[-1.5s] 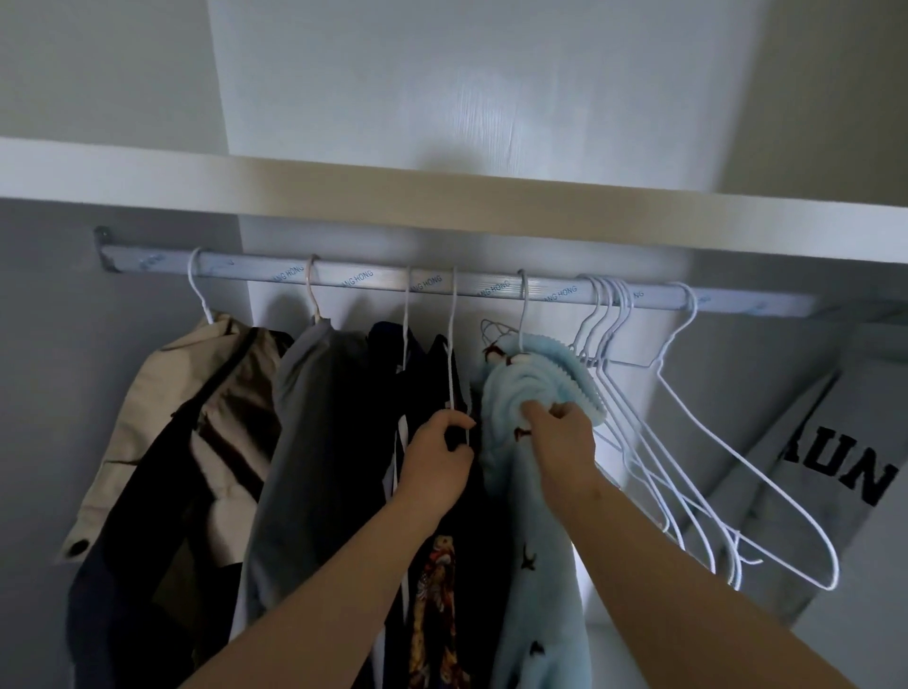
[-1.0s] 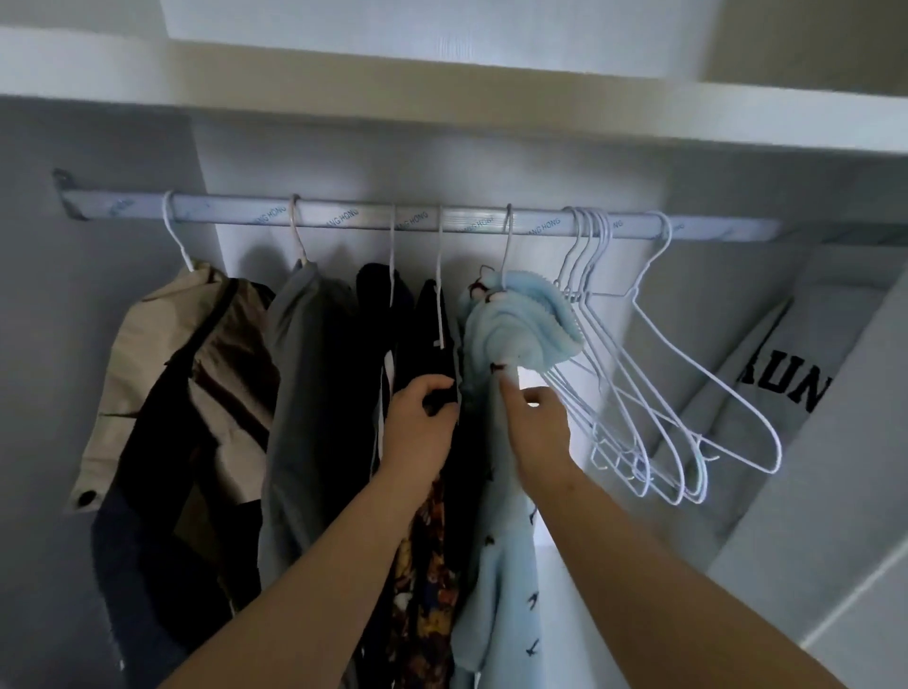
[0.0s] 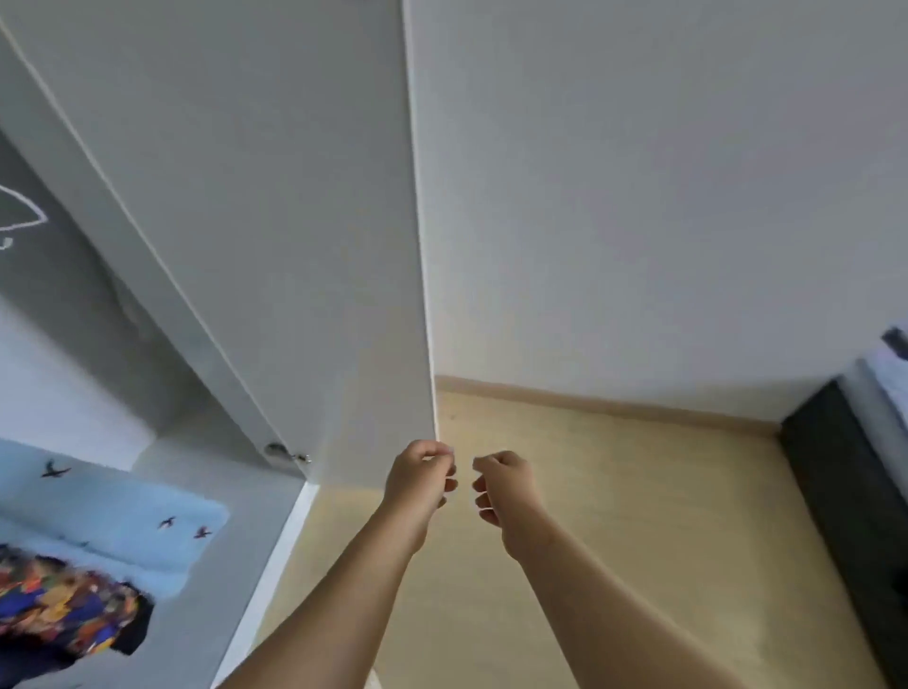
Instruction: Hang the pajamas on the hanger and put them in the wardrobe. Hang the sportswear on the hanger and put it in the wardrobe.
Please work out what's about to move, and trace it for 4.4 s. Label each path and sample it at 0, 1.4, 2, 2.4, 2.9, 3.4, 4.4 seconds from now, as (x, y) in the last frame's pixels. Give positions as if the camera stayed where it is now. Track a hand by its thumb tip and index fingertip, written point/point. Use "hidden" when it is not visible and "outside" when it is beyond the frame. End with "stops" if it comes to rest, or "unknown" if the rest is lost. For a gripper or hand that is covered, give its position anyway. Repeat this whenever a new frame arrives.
left hand: (443, 452)/(454, 450) outside outside outside outside outside outside
right hand: (477, 470)/(473, 474) outside outside outside outside outside outside

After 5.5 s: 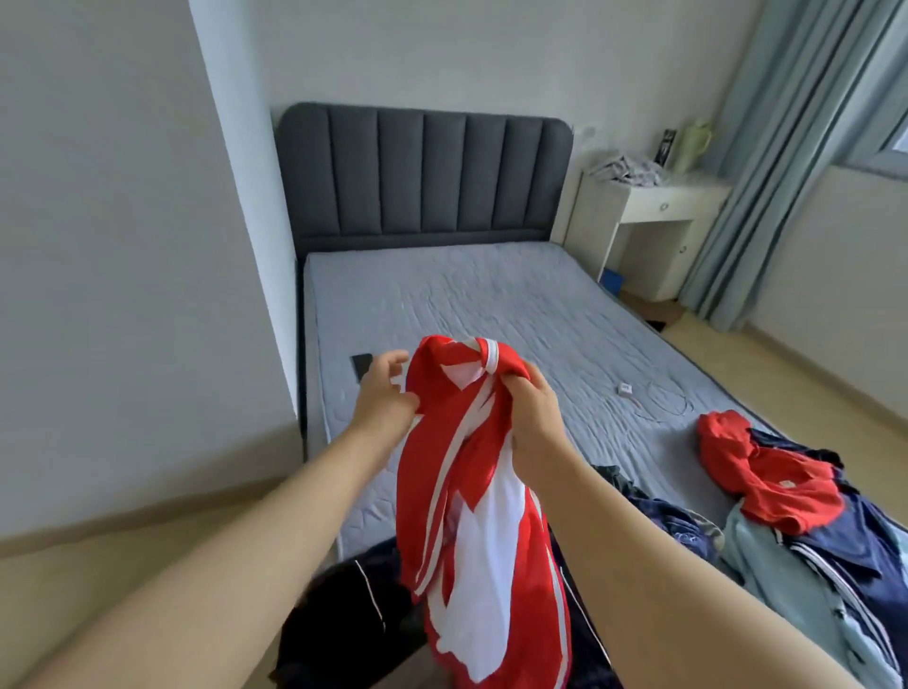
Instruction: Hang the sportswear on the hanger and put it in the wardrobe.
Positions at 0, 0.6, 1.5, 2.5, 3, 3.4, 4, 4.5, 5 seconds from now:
red and white track jacket: (475, 504) (395, 434) (387, 414) (380, 497) (202, 578) outside hidden hidden hidden
left hand: (420, 388)/(412, 357) (334, 202)/(355, 209) (432, 222)/(427, 158) (330, 322)/(326, 287) outside outside unknown
right hand: (498, 374)/(485, 360) (492, 220)/(443, 248) (442, 184)/(419, 170) (404, 349)/(443, 342) (206, 398)/(189, 403) outside unknown

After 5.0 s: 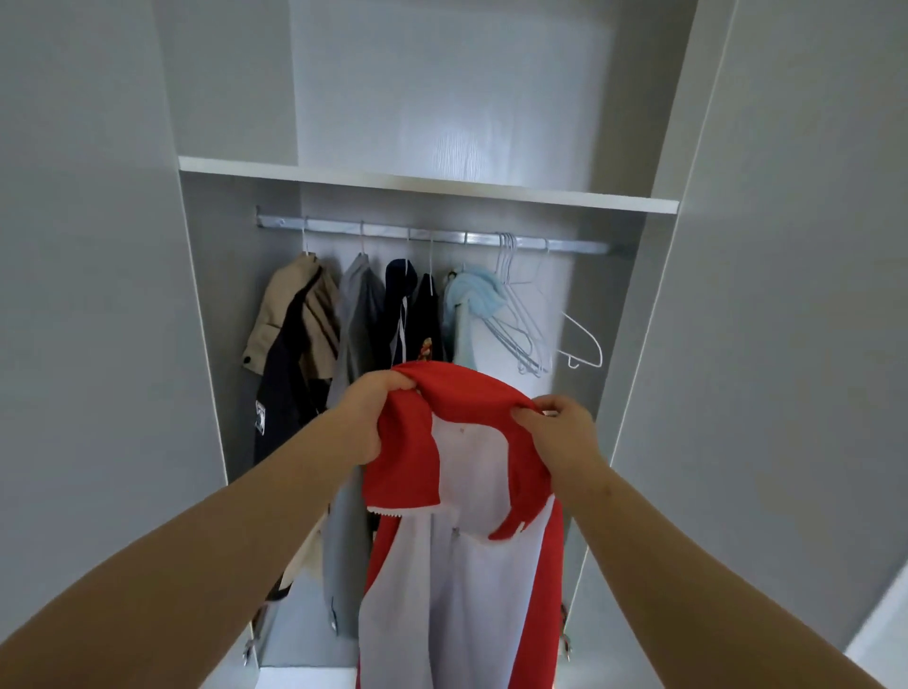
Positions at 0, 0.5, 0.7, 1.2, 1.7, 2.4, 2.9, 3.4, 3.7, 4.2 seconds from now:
red and white track jacket: (461, 540) (439, 409) (450, 390) (479, 371) (532, 371) (527, 379) (490, 383) (478, 383) (467, 402) (434, 480)
white wire hanger: hidden (498, 288) (498, 288) (509, 302) (519, 284) (526, 296) (540, 312) (527, 319) (523, 335) (521, 434)
bunch of white wire hangers: (521, 320) (521, 320) (521, 320) (521, 320) (555, 305) stops
left hand: (417, 389)/(428, 396) (436, 295)/(441, 311) (453, 291)/(459, 307) (481, 288)/(482, 305) (535, 291)/(535, 307) (513, 301)/(513, 317) (483, 302)/(483, 318) (476, 304)/(482, 318) (472, 311)/(476, 324) (496, 377)/(492, 388)
right hand: (515, 406)/(520, 407) (488, 331)/(484, 332) (500, 317)/(494, 316) (516, 331)/(509, 326) (557, 332)/(547, 326) (548, 313)/(540, 302) (532, 308)/(524, 315) (513, 333)/(524, 338) (509, 356)/(515, 364) (526, 426)/(537, 429)

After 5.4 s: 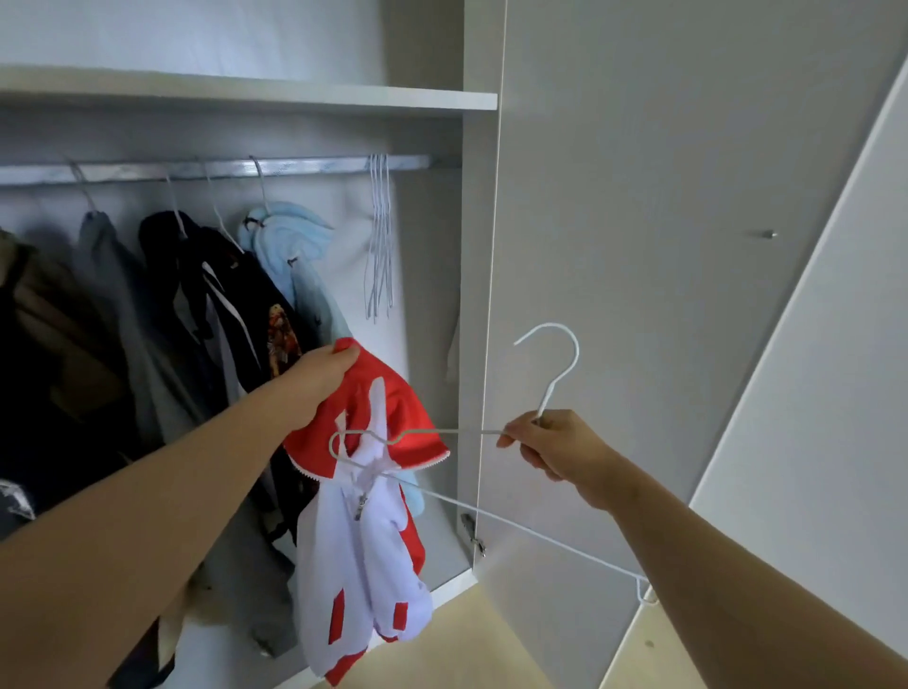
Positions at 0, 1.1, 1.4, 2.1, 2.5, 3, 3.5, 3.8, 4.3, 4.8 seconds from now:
red and white track jacket: (362, 511) (376, 501) (355, 484) (260, 469) (270, 480) (298, 515) (328, 472) (326, 487) (347, 500) (377, 499)
white wire hanger: (518, 462) (444, 383) (413, 341) (269, 288) (235, 307) (324, 354) (307, 297) (326, 298) (357, 313) (406, 326)
left hand: (359, 343)/(362, 351) (401, 344)/(398, 336) (373, 305)/(370, 297) (214, 266)/(208, 243) (161, 297)/(164, 288) (291, 338)/(284, 337) (264, 293)/(269, 279) (288, 293)/(291, 285) (330, 315)/(329, 310) (333, 324)/(338, 304)
right hand: (507, 425)/(500, 449) (422, 339)/(424, 360) (457, 325)/(469, 351) (430, 377)/(415, 372) (419, 318)/(398, 356) (365, 339)/(384, 349) (393, 303)/(417, 308) (370, 299)/(384, 329) (342, 318)/(365, 334) (392, 328)/(418, 343)

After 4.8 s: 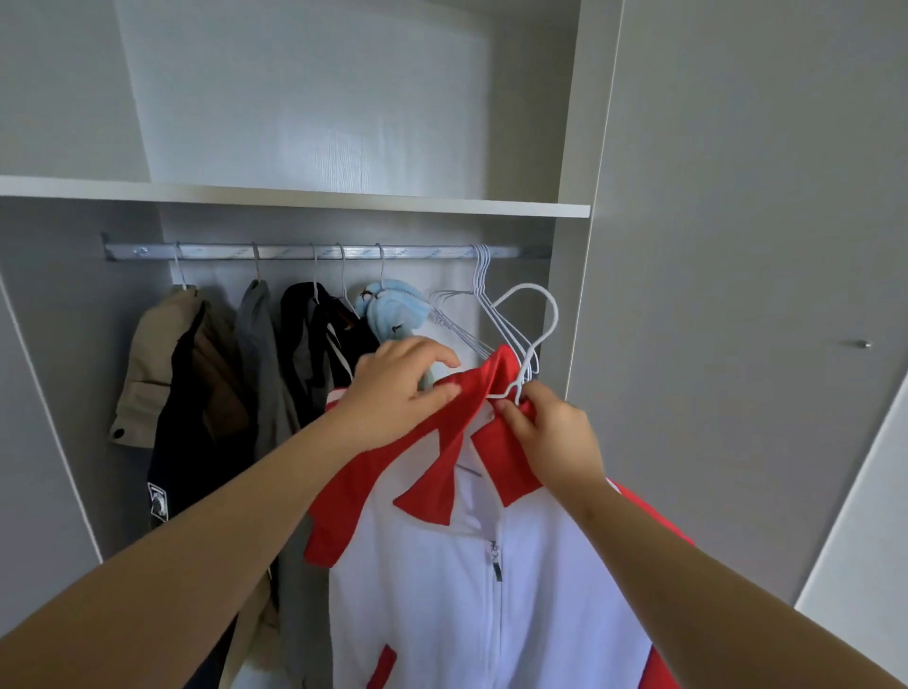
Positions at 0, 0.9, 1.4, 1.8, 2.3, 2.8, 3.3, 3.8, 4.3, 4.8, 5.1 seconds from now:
red and white track jacket: (475, 547) (429, 522) (528, 571) (558, 542) (509, 452) (468, 398) (458, 405) (449, 425) stops
white wire hanger: (514, 395) (479, 360) (543, 406) (530, 395) (471, 320) (435, 269) (424, 286) (422, 281) (422, 281) hidden hidden
light blue fleece pajama top: (394, 313) (394, 313) (394, 313) (394, 313) (422, 367) (413, 360) (410, 378) (407, 400) stops
left hand: (454, 387)/(457, 371) (418, 360)/(425, 352) (459, 391)/(460, 389) (459, 387)/(467, 393) (437, 329)/(444, 331) (407, 315)/(419, 310) (408, 322)/(415, 318) (413, 339)/(420, 333) (448, 423)/(456, 416) outside outside
right hand: (499, 395)/(521, 411) (534, 390)/(530, 421) (603, 431)/(610, 462) (579, 431)/(583, 446) (501, 348)/(505, 359) (454, 301)/(457, 309) (439, 319)/(439, 326) (436, 332)/(434, 335) (471, 432)/(466, 430) outside outside

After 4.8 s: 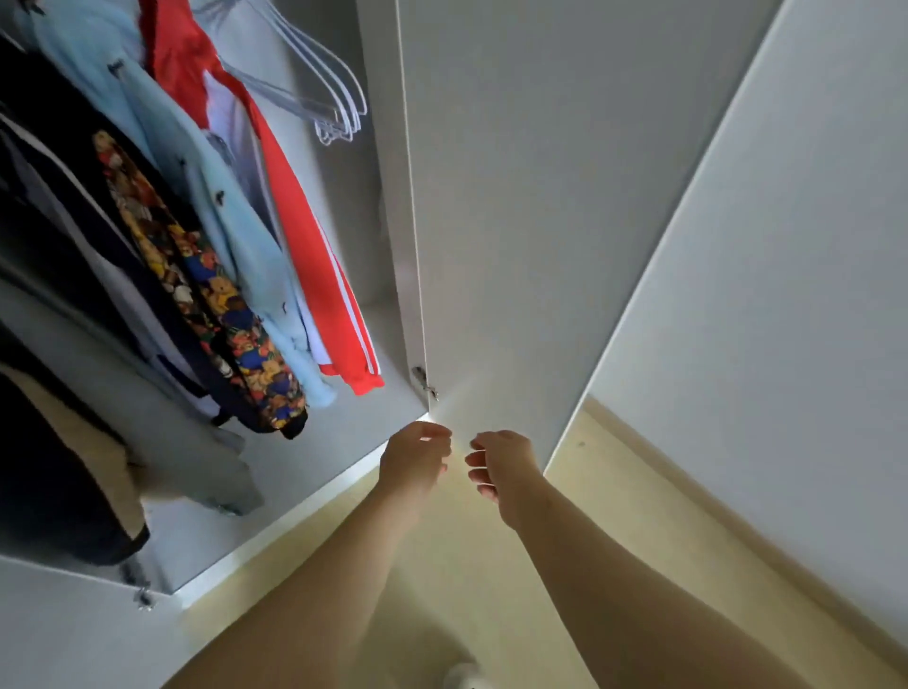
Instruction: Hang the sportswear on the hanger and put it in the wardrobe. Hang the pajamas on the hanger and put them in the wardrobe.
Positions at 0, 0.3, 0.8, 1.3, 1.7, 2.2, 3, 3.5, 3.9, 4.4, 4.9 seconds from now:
left hand: (442, 442)/(451, 434) (559, 631)/(578, 635) outside outside outside outside outside unknown
right hand: (478, 449)/(471, 451) (599, 660)/(592, 665) outside outside outside outside unknown

